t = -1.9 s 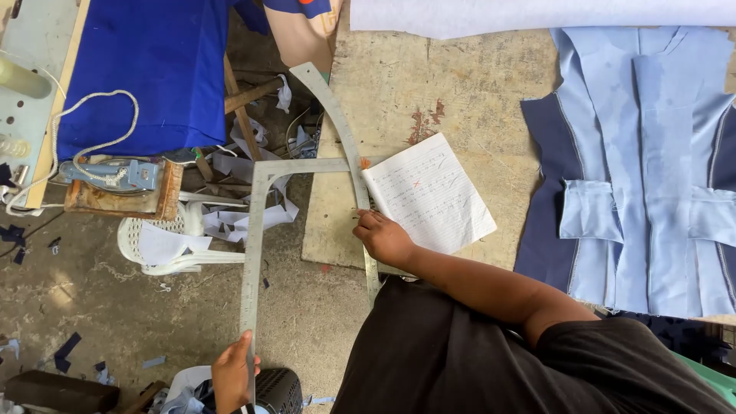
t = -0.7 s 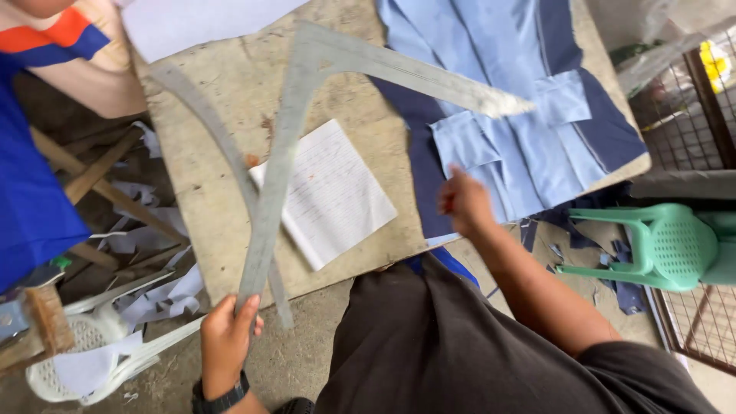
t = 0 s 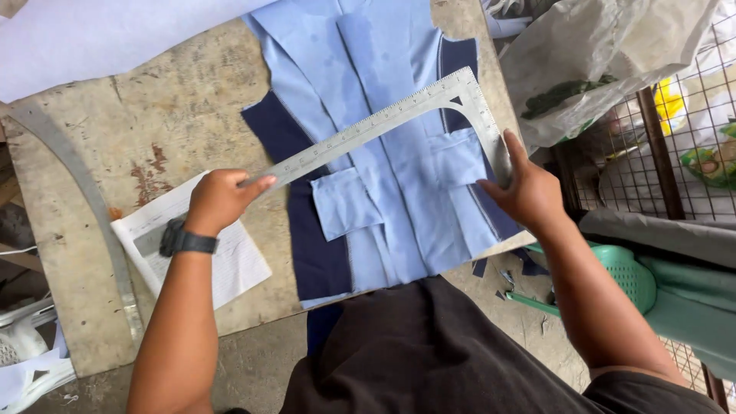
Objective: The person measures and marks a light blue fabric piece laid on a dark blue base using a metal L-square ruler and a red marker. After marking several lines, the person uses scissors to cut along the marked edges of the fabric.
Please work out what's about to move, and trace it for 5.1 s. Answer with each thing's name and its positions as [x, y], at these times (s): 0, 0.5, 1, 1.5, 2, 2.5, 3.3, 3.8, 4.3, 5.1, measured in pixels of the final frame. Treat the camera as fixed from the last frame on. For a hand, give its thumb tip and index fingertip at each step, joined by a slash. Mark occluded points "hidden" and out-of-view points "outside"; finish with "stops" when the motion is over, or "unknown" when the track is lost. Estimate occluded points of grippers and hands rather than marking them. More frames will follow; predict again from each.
metal L-square ruler: [362, 131] [368, 86] [370, 92] [368, 93] [366, 93] [366, 95] [362, 96] [362, 96] [361, 96] [373, 92]
left hand: [269, 179]/[236, 202] [296, 103]/[268, 85] [316, 139]/[298, 130] [315, 137]/[295, 128] [316, 137]/[293, 120] [319, 145]/[293, 120] [319, 141]/[288, 117] [314, 129]/[286, 116] stops
right hand: [482, 186]/[510, 132] [489, 130]/[499, 105] [478, 120]/[500, 117] [472, 57]/[473, 48] [460, 60]/[479, 44] [463, 64]/[484, 43] [477, 55]/[494, 47] [482, 48]/[498, 46] [477, 47]/[498, 43] [486, 44]/[504, 43]

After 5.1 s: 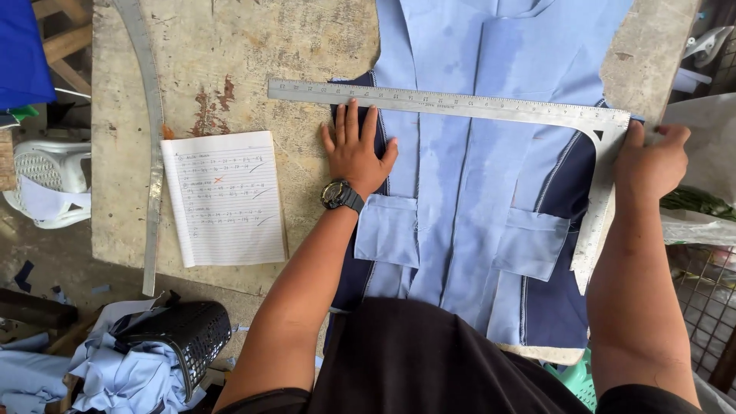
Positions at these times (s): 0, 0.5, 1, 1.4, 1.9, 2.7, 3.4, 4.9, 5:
metal L-square ruler: [477, 107] [462, 105] [464, 103] [469, 105] [462, 106] [465, 107] [462, 107] stops
left hand: [393, 139]/[374, 109] [392, 135]/[373, 106] [392, 136]/[373, 106] [576, 178]/[597, 129] [584, 187]/[596, 128] [593, 188]/[603, 126] [589, 186]/[601, 128] stops
right hand: [639, 123]/[661, 133] [633, 122]/[656, 131] [633, 120]/[654, 131] [624, 123]/[652, 131] [705, 133]/[666, 146] [662, 147]/[650, 137] [645, 149]/[631, 137] [649, 127]/[657, 116] [646, 127]/[656, 124]

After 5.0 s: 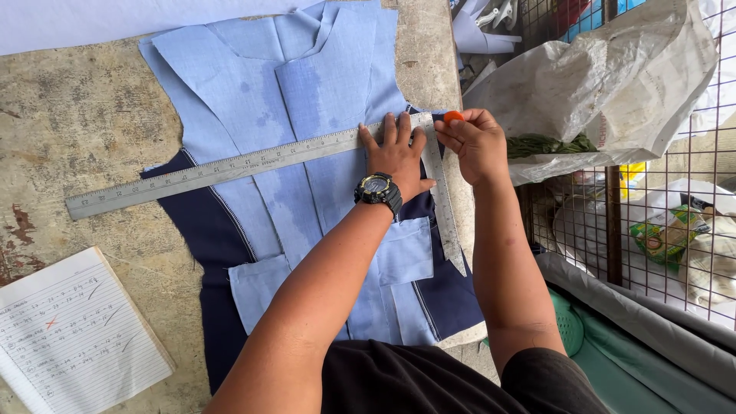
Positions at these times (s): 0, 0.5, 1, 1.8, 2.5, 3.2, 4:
metal L-square ruler: [293, 153] [292, 153] [291, 153] [293, 156] [246, 181] [207, 193] [216, 200]
red-orange marking chalk: [453, 117] [447, 115] [441, 122] [426, 146] [413, 167] hidden hidden
left hand: [432, 183]/[418, 132] [432, 184]/[419, 132] [432, 183]/[426, 130] [430, 186]/[422, 125] [223, 214]/[184, 185] [215, 218]/[178, 192] [222, 217]/[180, 187]
right hand: [451, 120]/[457, 115] [449, 122]/[449, 120] [442, 132]/[443, 117] [432, 202]/[436, 197] [405, 171]/[413, 164] [190, 159]/[195, 152] [443, 199]/[433, 217]

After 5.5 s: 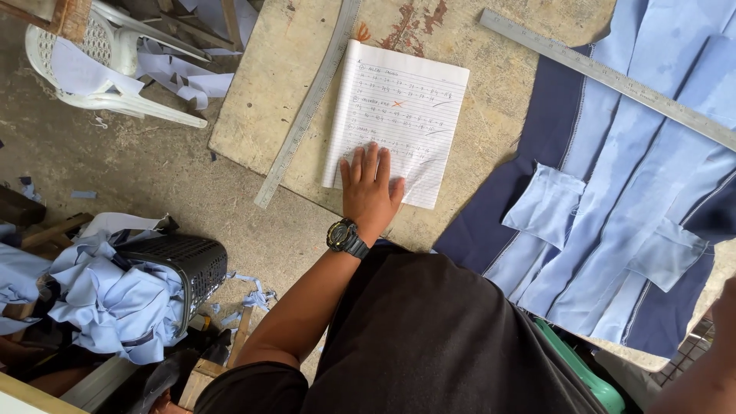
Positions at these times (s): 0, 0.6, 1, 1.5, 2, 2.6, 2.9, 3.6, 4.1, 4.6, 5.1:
metal L-square ruler: [638, 92] [653, 71] [620, 83] [625, 109] [634, 164] [614, 192] [613, 190] [619, 186] [619, 183] [604, 182] [612, 183]
red-orange marking chalk: hidden hidden [723, 310] hidden hidden [662, 345] [657, 343] [678, 317] [674, 314] [702, 312] [719, 239]
left hand: [401, 178]/[386, 151] [400, 176]/[384, 149] [397, 179]/[382, 150] [397, 178]/[381, 149] [414, 180]/[402, 156] [549, 199]/[555, 171] [546, 200]/[552, 171] [545, 200]/[551, 172] [548, 201]/[556, 171] [560, 202]/[565, 169] [675, 256]/[703, 238]

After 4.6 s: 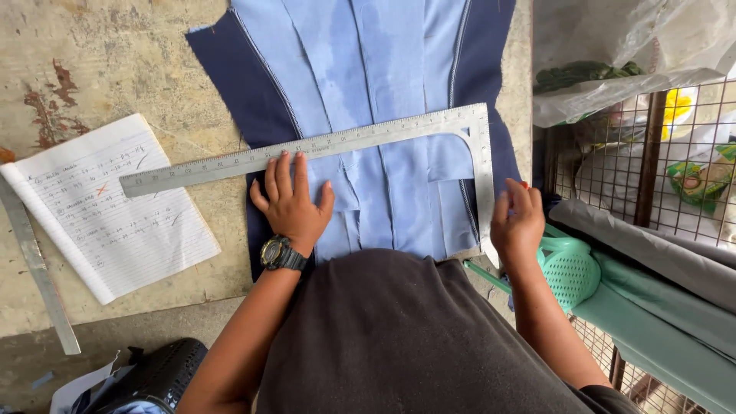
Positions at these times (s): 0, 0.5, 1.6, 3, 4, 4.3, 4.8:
metal L-square ruler: [345, 140] [335, 146] [332, 149] [352, 150] [327, 161] [327, 161] [357, 147]
red-orange marking chalk: [524, 185] [500, 110] [478, 183] [284, 134] [466, 188] hidden hidden
left hand: [326, 180]/[300, 154] [476, 148]/[484, 118] [475, 144]/[478, 117] [328, 198]/[291, 165] [160, 244]/[132, 229] [148, 254]/[126, 244] [165, 254]/[137, 241]
right hand: [506, 194]/[508, 183] [505, 115]/[502, 105] [479, 191]/[481, 185] [283, 138]/[285, 131] [478, 177]/[471, 186] [527, 175]/[525, 207] [496, 186]/[526, 178]

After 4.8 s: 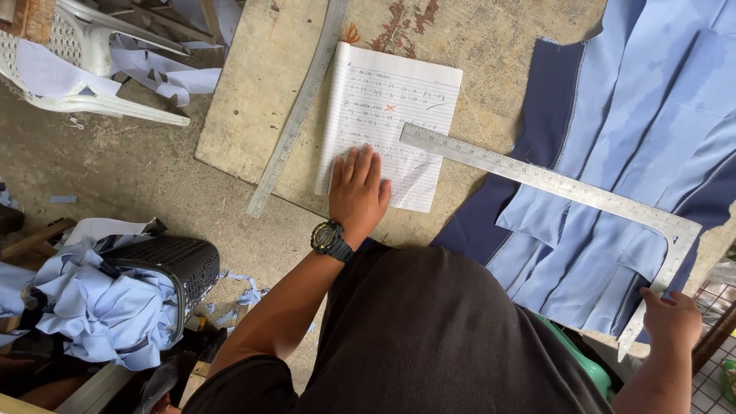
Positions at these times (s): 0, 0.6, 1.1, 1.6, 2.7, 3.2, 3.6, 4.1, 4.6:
metal L-square ruler: [573, 191] [574, 194] [607, 175] [605, 206] [549, 290] [556, 296] [584, 239] [620, 138] [439, 92]
left hand: [387, 179]/[377, 155] [391, 186]/[382, 168] [391, 188]/[382, 167] [399, 189]/[384, 168] [422, 282]/[402, 257] [445, 286]/[449, 257] [455, 294]/[446, 262] [405, 275]/[400, 259] [307, 240]/[286, 229]
right hand: [643, 287]/[669, 296] [654, 297]/[683, 294] [671, 319]/[680, 307] [662, 340]/[674, 331] [602, 377]/[611, 371] [604, 374]/[624, 367] [629, 361]/[651, 358] [582, 247]/[588, 244] [448, 278]/[440, 262]

